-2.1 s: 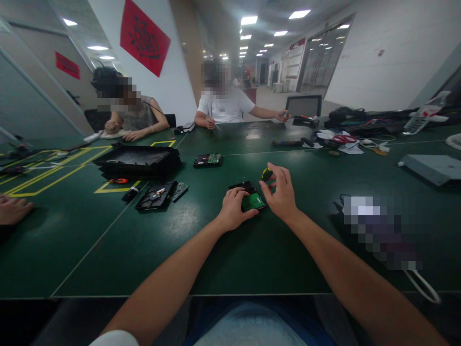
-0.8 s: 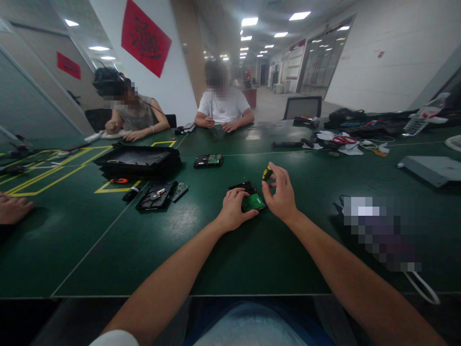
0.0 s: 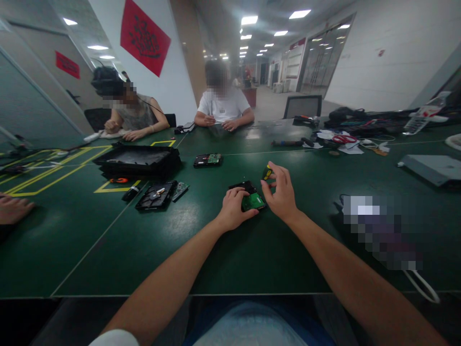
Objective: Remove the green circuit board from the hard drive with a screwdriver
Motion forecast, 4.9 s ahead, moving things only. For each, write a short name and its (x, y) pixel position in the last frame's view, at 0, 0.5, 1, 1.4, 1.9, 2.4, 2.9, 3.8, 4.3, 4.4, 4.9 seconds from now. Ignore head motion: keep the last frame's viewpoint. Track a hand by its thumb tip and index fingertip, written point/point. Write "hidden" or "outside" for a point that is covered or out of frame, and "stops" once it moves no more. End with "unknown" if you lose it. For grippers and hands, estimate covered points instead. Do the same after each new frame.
yellow and black screwdriver: (267, 176) (266, 175) (266, 175) (267, 176) (266, 177) (266, 176) (268, 177) (273, 174) (279, 174) (282, 174) (281, 200)
left hand: (256, 211)/(250, 195) (256, 211)/(250, 195) (256, 211)/(250, 195) (256, 211)/(250, 195) (256, 211)/(250, 196) (255, 211)/(250, 195) (255, 211)/(250, 195) (256, 211)/(250, 195) (247, 196)/(242, 187) (238, 184)/(236, 182) (245, 176)/(245, 174)
right hand: (265, 182)/(269, 162) (265, 182)/(270, 162) (266, 182)/(269, 162) (266, 182)/(270, 161) (266, 182)/(268, 162) (266, 182)/(269, 161) (267, 181)/(270, 161) (271, 179)/(277, 160) (275, 178)/(281, 159) (277, 177)/(281, 159) (272, 185)/(273, 180)

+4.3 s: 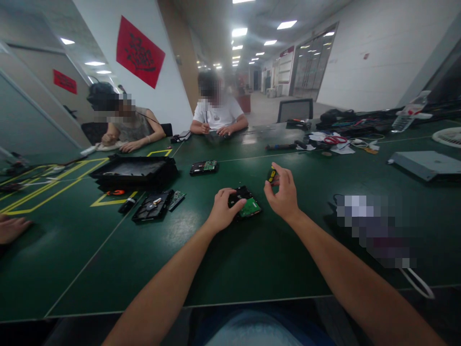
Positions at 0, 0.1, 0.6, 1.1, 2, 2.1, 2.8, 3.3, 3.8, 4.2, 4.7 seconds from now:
yellow and black screwdriver: (272, 178) (274, 177) (276, 203) (276, 209) (274, 208) (273, 208) (279, 200) (279, 202) (284, 202) (287, 197) (279, 192)
left hand: (243, 200)/(237, 192) (233, 190)/(231, 188) (241, 181)/(241, 179) (239, 181)/(240, 180) (239, 183)/(241, 183) (240, 180)/(241, 181) (270, 174)/(267, 180) (266, 177)/(265, 182) (236, 172)/(237, 176) (212, 184)/(213, 193) (219, 192)/(214, 202)
right hand: (269, 182)/(272, 163) (271, 181)/(273, 163) (267, 188)/(268, 183) (251, 194)/(256, 192) (254, 191)/(258, 192) (255, 189)/(259, 191) (267, 178)/(270, 177) (265, 178)/(267, 179) (270, 184)/(272, 188) (270, 186)/(271, 187) (267, 177)/(269, 177)

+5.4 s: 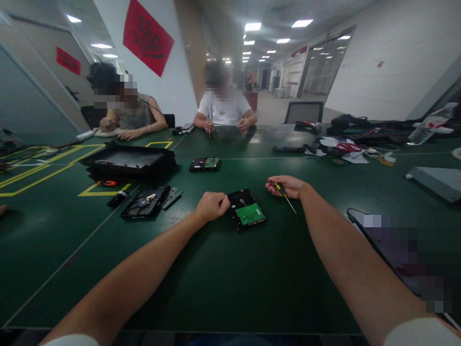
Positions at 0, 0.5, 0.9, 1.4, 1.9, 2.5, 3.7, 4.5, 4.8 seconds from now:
yellow and black screwdriver: (284, 194) (280, 186) (280, 184) (281, 186) (285, 198) (281, 196) stops
black hard drive with green circuit board: (246, 209) (246, 209) (247, 209) (250, 208) (249, 205) (246, 203) (245, 200) stops
left hand: (227, 197)/(219, 207) (228, 195)/(220, 201) (230, 225)/(250, 188) (239, 226)/(258, 185) (247, 220)/(251, 182) (246, 210)/(245, 178) (231, 177)/(234, 179) stops
right hand: (270, 180)/(269, 181) (268, 174)/(267, 174) (269, 172)/(268, 172) (279, 170)/(280, 169) (280, 176)/(283, 179) (276, 174)/(278, 179) (271, 178)/(272, 181) stops

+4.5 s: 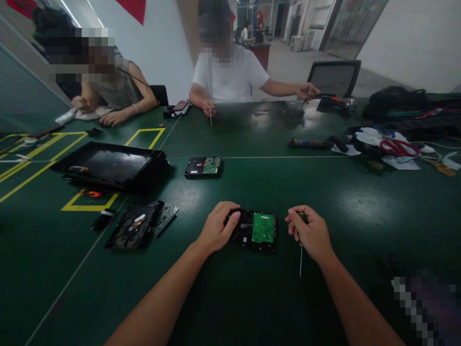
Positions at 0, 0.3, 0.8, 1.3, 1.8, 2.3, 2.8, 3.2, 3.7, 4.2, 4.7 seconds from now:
yellow and black screwdriver: (301, 241) (301, 239) (301, 241) (306, 243) (310, 244) (323, 245) (317, 245) stops
black hard drive with green circuit board: (252, 230) (252, 228) (252, 230) (253, 243) (262, 245) (274, 242) (278, 239) stops
left hand: (237, 212)/(241, 207) (235, 210)/(240, 207) (240, 219)/(241, 210) (247, 272)/(244, 225) (256, 271)/(255, 229) (267, 269)/(269, 224) (284, 267)/(277, 220) (287, 263)/(283, 226) stops
right hand: (288, 209)/(289, 212) (287, 209)/(288, 212) (287, 210)/(287, 213) (290, 211)/(290, 213) (293, 212)/(293, 213) (296, 216)/(296, 216) (291, 216)/(291, 215) stops

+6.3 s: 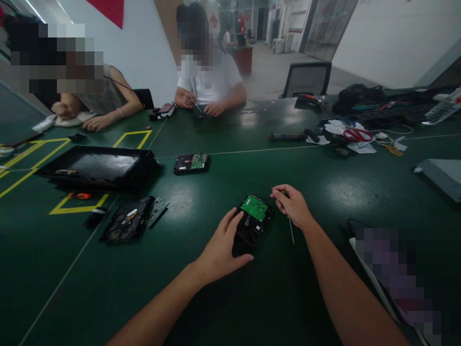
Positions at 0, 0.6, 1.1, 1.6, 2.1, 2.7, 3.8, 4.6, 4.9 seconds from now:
black hard drive with green circuit board: (251, 222) (254, 219) (256, 216) (255, 215) (255, 215) (258, 213) stops
left hand: (249, 255)/(244, 212) (255, 241)/(245, 207) (245, 215)/(239, 199) (250, 212)/(249, 191) (250, 212)/(249, 191) (250, 209)/(250, 190) (247, 208)/(250, 190) (248, 207)/(250, 190) (248, 201)/(251, 190)
right hand: (273, 191)/(274, 190) (273, 192)/(273, 190) (273, 191)/(273, 191) (272, 191)/(272, 191) (270, 200)/(269, 197) (266, 195)/(264, 193) stops

